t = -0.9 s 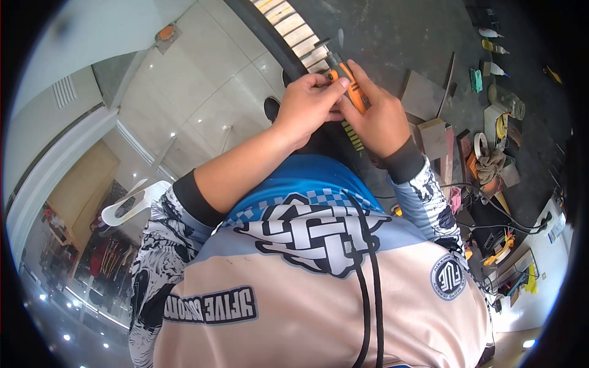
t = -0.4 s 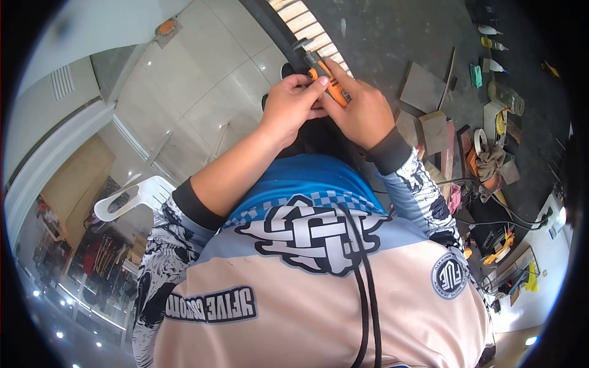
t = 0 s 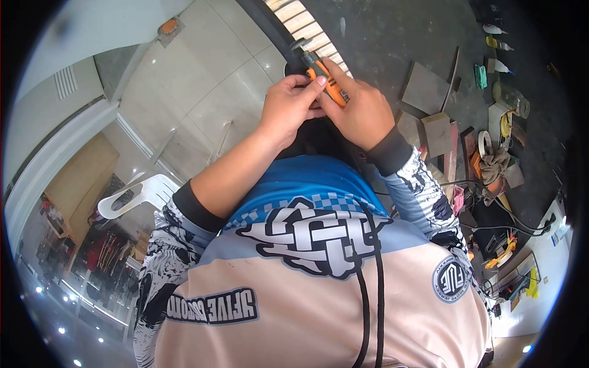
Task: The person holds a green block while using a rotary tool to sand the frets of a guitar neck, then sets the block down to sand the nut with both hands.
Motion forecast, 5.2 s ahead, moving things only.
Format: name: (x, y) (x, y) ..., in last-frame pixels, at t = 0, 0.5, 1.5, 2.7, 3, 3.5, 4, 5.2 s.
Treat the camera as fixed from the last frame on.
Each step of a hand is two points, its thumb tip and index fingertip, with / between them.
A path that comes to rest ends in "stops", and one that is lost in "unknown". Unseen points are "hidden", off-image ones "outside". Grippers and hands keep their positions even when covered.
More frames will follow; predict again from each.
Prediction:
orange and grey rotary tool: (327, 82) (326, 81) (346, 71) (330, 93) (329, 92) (334, 88) (347, 81) (332, 98)
right hand: (322, 95)/(328, 61) (322, 93)/(328, 62) (337, 82)/(346, 49) (323, 105)/(330, 71) (323, 104)/(329, 70) (326, 99)/(333, 65) (338, 92)/(345, 58) (326, 110)/(333, 77)

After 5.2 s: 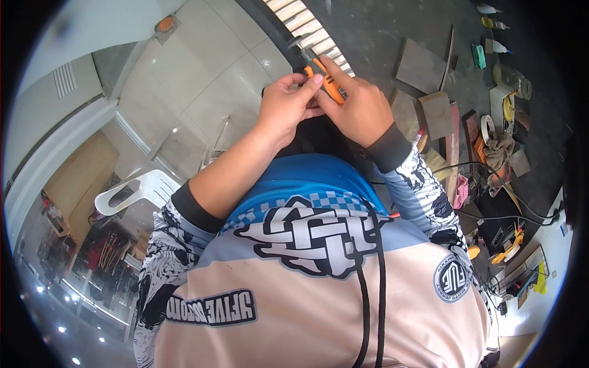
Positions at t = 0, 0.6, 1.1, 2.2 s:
orange and grey rotary tool: (325, 80) (326, 78) (331, 72) (335, 90)
left hand: (319, 75)/(315, 80) (318, 72)/(315, 78) (326, 65)/(322, 73) (332, 84)/(325, 89)
right hand: (318, 92)/(325, 59) (317, 89)/(324, 56) (324, 82)/(331, 49) (329, 101)/(336, 67)

